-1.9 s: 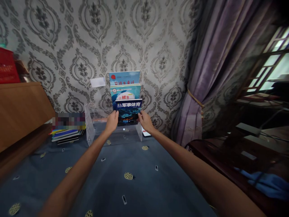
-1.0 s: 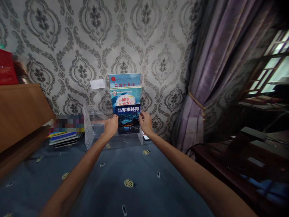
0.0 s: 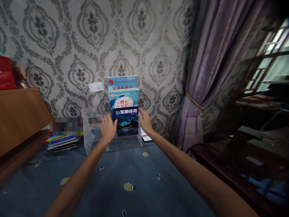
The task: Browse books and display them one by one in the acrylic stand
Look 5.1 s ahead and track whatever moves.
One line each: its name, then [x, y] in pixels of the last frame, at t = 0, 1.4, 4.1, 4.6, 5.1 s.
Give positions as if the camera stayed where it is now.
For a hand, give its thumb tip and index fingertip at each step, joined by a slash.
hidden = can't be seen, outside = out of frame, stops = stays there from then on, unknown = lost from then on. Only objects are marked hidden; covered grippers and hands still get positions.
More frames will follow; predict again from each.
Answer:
left hand: [115, 120]/[110, 116] [119, 120]/[116, 118] [113, 117]/[111, 109] [112, 123]/[112, 118] [114, 132]/[116, 128]

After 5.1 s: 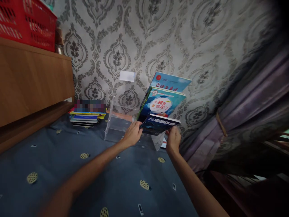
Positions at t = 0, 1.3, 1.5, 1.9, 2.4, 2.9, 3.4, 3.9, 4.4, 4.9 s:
pink and black book: [89, 107] [82, 119] [79, 151] [104, 166] [148, 187] stops
left hand: [141, 129]/[143, 125] [85, 129]/[90, 123] [77, 164]/[84, 154] [102, 184]/[111, 172] [129, 189]/[148, 194] [132, 170]/[135, 164] [132, 168]/[135, 164] [132, 168]/[134, 163] [138, 167]/[143, 161] [159, 190]/[165, 183]
right hand: [174, 126]/[167, 124] [156, 157]/[149, 153] [155, 157]/[147, 154] [152, 157]/[145, 156] [156, 158]/[151, 157] [148, 164]/[142, 160] [136, 169]/[131, 158] [156, 162]/[149, 156] [156, 158]/[151, 153] [156, 158]/[151, 154]

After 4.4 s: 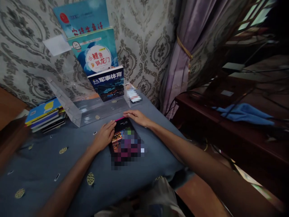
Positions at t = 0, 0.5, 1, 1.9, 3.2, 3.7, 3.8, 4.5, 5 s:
pink and black book: [126, 140] [123, 140] [124, 138] [123, 132] stops
left hand: [113, 130]/[117, 123] [132, 136]/[137, 129] [140, 153]/[143, 138] [138, 146]/[142, 137] [102, 122]/[107, 119] [102, 122]/[108, 120] [102, 122]/[108, 120] [101, 124]/[108, 122] [102, 124]/[108, 123]
right hand: [126, 114]/[122, 114] [126, 115]/[122, 114] [127, 115]/[122, 113] [127, 115]/[122, 115] [110, 128]/[103, 127] [111, 131]/[103, 133] [112, 134]/[104, 136] [119, 166]/[108, 165] [138, 158]/[126, 153]

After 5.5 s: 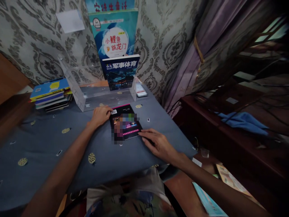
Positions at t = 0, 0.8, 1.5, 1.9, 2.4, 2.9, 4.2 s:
pink and black book: [125, 122] [126, 122] [117, 125] [110, 127] [111, 126] [111, 126] [117, 121]
left hand: [109, 111]/[113, 111] [113, 111]/[114, 112] [116, 111]/[115, 112] [128, 120]/[121, 115] [127, 120]/[123, 120] [126, 116]/[122, 121] [121, 135]/[123, 129]
right hand: [143, 138]/[136, 134] [137, 122]/[132, 120] [132, 125]/[127, 125] [133, 116]/[127, 116] [136, 106]/[132, 103] [137, 106]/[132, 102] [127, 110]/[122, 107]

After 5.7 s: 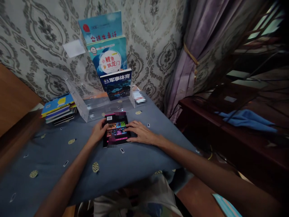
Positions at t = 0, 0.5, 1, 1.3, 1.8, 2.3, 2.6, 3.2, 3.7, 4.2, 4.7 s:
pink and black book: [116, 128] [118, 122] [121, 118] [124, 132] [124, 132] [124, 133] [125, 133] [120, 135] [118, 134] stops
left hand: [108, 124]/[107, 118] [112, 120]/[109, 113] [110, 124]/[112, 118] [109, 137]/[119, 131] [108, 124]/[112, 121] [105, 125]/[108, 116] [105, 124]/[109, 118] [112, 121]/[113, 120] [132, 125]/[127, 122] [130, 121]/[127, 125] [132, 123]/[128, 124]
right hand: [127, 141]/[124, 131] [127, 140]/[127, 115] [133, 117]/[128, 116] [136, 122]/[128, 122] [125, 126]/[122, 125] [109, 131]/[107, 129] [112, 130]/[112, 122] [130, 114]/[126, 112] [130, 112]/[127, 111] [131, 110]/[127, 108] [130, 113]/[128, 115]

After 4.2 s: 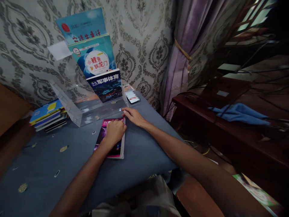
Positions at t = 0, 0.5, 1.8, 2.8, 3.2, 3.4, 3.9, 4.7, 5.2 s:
pink and black book: [111, 137] [110, 138] [114, 132] [112, 134] [113, 133] [113, 133] [114, 133] [116, 134] [114, 132]
left hand: [123, 123]/[121, 127] [125, 125]/[121, 126] [119, 147]/[122, 142] [110, 137]/[113, 133] [102, 126]/[104, 121] [102, 127]/[105, 122] [100, 126]/[105, 122] [102, 126]/[104, 120] [100, 121]/[103, 121]
right hand: [123, 111]/[119, 109] [122, 115]/[121, 117] [125, 128]/[121, 128] [125, 145]/[123, 145] [124, 144]/[123, 144] [121, 145]/[118, 142] [104, 145]/[99, 143] [115, 129]/[117, 121] [114, 123]/[116, 116]

